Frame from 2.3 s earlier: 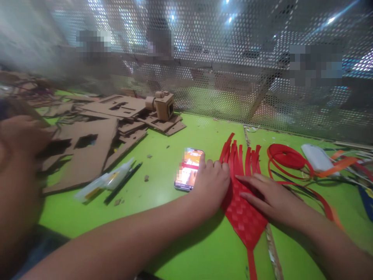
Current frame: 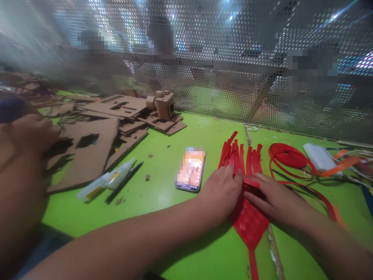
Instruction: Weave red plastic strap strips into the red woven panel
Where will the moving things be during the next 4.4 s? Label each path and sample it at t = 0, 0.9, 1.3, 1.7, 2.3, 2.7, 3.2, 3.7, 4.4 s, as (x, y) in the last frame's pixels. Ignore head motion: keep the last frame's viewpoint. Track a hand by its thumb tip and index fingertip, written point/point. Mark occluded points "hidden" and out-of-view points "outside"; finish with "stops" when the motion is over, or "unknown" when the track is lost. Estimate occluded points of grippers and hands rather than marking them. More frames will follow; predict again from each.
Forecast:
short red plastic strap strip: (247, 181) (243, 177) (242, 174) (240, 174) (239, 174) (237, 170) (240, 176) (241, 176) (239, 172)
left hand: (235, 183)/(238, 178) (232, 181)/(234, 182) (230, 179)/(233, 179) (229, 179)/(232, 178) (233, 192)/(236, 176) (217, 167)/(225, 171) (228, 195)/(237, 176) (233, 194)/(236, 176) (229, 192)/(235, 171)
right hand: (245, 194)/(238, 182) (247, 180)/(238, 173) (247, 178)/(241, 171) (244, 179)/(240, 175) (244, 179)/(239, 174) (256, 173)/(248, 168) (250, 175)/(245, 167) (249, 174)/(247, 173) (245, 175)/(240, 169)

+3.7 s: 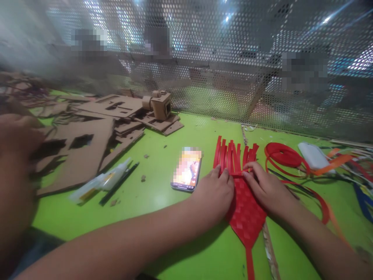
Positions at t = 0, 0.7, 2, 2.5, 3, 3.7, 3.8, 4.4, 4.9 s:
short red plastic strap strip: (237, 175) (235, 171) (233, 172) (234, 171) (238, 174) (239, 173) (239, 173) (237, 173) (227, 173)
left hand: (229, 193)/(232, 176) (225, 191)/(231, 170) (220, 192)/(225, 166) (220, 193)/(229, 171) (224, 195)/(233, 176) (226, 194)/(235, 176) (225, 194)/(234, 176) (223, 193)/(234, 174) (214, 167)/(209, 152)
right hand: (244, 174)/(243, 172) (240, 174)/(236, 168) (233, 175)/(232, 175) (239, 174)/(235, 168) (247, 170)/(242, 165) (243, 171)/(243, 161) (240, 172)/(240, 161) (245, 182)/(242, 180) (244, 177)/(239, 178)

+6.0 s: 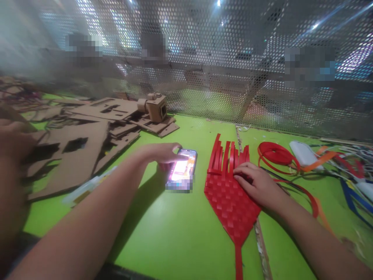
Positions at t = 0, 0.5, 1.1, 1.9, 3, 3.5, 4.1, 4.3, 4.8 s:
short red plastic strap strip: (220, 173) (220, 173) (220, 173) (220, 173) (226, 177) (225, 179) (225, 179) stops
left hand: (187, 161)/(181, 148) (184, 159)/(182, 150) (189, 150)/(185, 151) (188, 147)/(182, 150) (205, 184)/(212, 184) (211, 180)/(211, 188) (207, 175)/(211, 181) (209, 175)/(213, 180) (210, 177)/(214, 180)
right hand: (237, 176)/(232, 176) (237, 176)/(232, 176) (237, 176)/(232, 176) (237, 176)/(232, 176) (239, 179)/(233, 179) (240, 178)/(235, 179) (242, 178)/(236, 177) (241, 178)/(235, 178) (255, 179)/(256, 178)

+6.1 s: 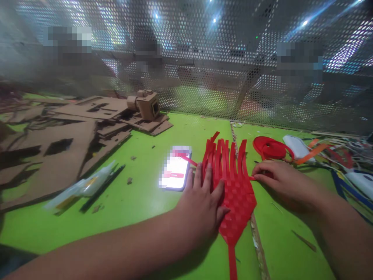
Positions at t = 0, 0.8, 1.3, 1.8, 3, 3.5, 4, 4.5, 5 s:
short red plastic strap strip: (212, 172) (212, 173) (210, 169) (204, 166) (212, 161) (209, 159) (213, 164) (216, 166) (219, 162)
left hand: (233, 211)/(226, 181) (234, 210)/(224, 180) (212, 173)/(205, 164) (205, 164)/(198, 164) (201, 164)/(202, 170) (198, 162)/(199, 170) (200, 170)/(207, 174) (203, 169)/(204, 176) (201, 169)/(203, 175)
right hand: (255, 176)/(253, 179) (254, 173)/(251, 172) (222, 185)/(215, 173) (223, 184)/(215, 172) (213, 164)/(212, 165) (213, 164)/(216, 167) (218, 165)/(214, 165) (219, 163)/(220, 155) (219, 166)/(220, 165)

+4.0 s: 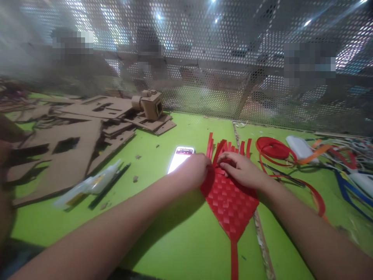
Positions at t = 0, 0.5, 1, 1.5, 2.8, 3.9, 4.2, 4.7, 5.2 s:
short red plastic strap strip: (217, 163) (219, 165) (223, 162) (220, 161) (223, 168) stops
right hand: (222, 164)/(218, 165) (223, 162)/(224, 154) (223, 165)/(224, 165) (230, 161)/(228, 155) (230, 169)/(221, 169) (230, 171)/(230, 173) (229, 172)/(227, 172) (231, 170)/(232, 173) (229, 174)/(229, 175)

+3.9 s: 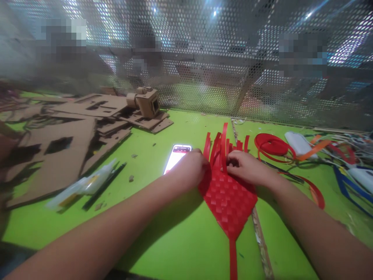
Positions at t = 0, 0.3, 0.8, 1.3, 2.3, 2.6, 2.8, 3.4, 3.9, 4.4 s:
red woven strap panel: (228, 191) (228, 192) (227, 192) (227, 193) (226, 194) (226, 194) (226, 194) (235, 197) (236, 201) (232, 198)
short red plastic strap strip: (220, 166) (220, 166) (219, 167) (219, 168) (219, 169) (218, 169) (216, 168) (221, 174) (227, 178) (226, 174)
left hand: (202, 168)/(209, 174) (203, 168)/(209, 174) (202, 169)/(208, 174) (202, 169)/(207, 175) (202, 170)/(208, 174) (200, 171)/(206, 175) (203, 168)/(208, 175) (212, 169)/(207, 162) (211, 172)/(205, 164) (208, 171)/(207, 175)
right hand: (228, 169)/(228, 170) (227, 169)/(225, 170) (229, 168)/(230, 171) (227, 172)/(227, 173) (228, 168)/(230, 166) (226, 170)/(226, 168) (226, 170)/(218, 170) (229, 167)/(236, 163) unknown

